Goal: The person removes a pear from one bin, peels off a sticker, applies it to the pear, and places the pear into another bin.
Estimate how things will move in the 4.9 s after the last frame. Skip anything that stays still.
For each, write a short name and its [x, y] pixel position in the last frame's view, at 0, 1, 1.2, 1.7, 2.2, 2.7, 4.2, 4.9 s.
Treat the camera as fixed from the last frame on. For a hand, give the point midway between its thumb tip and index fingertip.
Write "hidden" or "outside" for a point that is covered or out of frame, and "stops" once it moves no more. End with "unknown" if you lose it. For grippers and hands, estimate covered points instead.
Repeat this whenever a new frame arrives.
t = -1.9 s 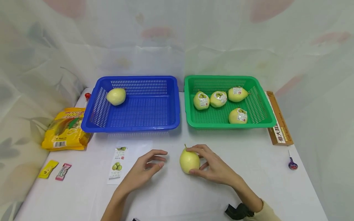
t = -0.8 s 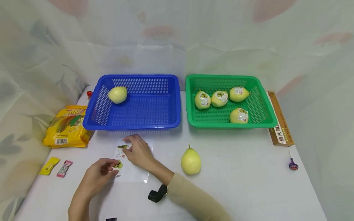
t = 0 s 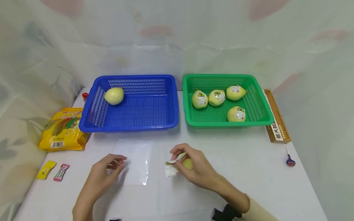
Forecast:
yellow pear: [188, 163] [190, 162] [190, 162] [190, 162] [190, 162] [188, 163] [188, 160] [200, 139]
white sticker with pear picture: [172, 168] [192, 163] [193, 163] [191, 160] [191, 161] [189, 162] [188, 160] [202, 137]
left hand: [122, 164] [183, 162] [186, 161] [189, 162] [187, 159] [186, 159] [184, 159] [180, 151]
right hand: [168, 159] [188, 156] [188, 158] [191, 151] [186, 151] [188, 157] [186, 149] [194, 139]

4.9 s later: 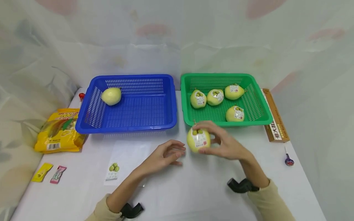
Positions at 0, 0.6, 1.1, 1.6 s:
yellow pear: [199, 139] [201, 115] [198, 116] [198, 116]
white sticker with pear picture: [200, 138] [199, 112] [195, 114] [194, 115]
left hand: [179, 152] [179, 163] [168, 166] [129, 144]
right hand: [192, 139] [194, 114] [193, 113] [161, 82]

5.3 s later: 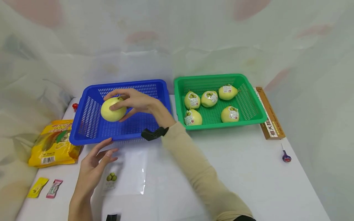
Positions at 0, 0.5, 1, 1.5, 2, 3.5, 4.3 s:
yellow pear: [113, 109] [184, 150] [191, 167] stops
white sticker with pear picture: [111, 181] [111, 181] [111, 181] [111, 181] [111, 181] [195, 168] [194, 170]
left hand: [107, 146] [120, 148] [173, 171] [169, 172] [97, 178] [175, 170] [184, 167]
right hand: [103, 105] [175, 148] [185, 162] [188, 162] [114, 182] [191, 160] [190, 165]

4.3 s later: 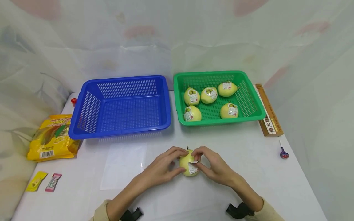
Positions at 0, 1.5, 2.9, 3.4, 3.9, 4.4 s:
yellow pear: [189, 163] [187, 165] [186, 167] [187, 170] [192, 167] [215, 114]
white sticker with pear picture: [193, 166] [188, 163] [187, 168] [189, 171] [194, 167] [219, 113]
left hand: [183, 163] [185, 160] [185, 161] [180, 153] [169, 152] [163, 159]
right hand: [189, 161] [184, 158] [184, 154] [184, 159] [181, 168] [205, 119]

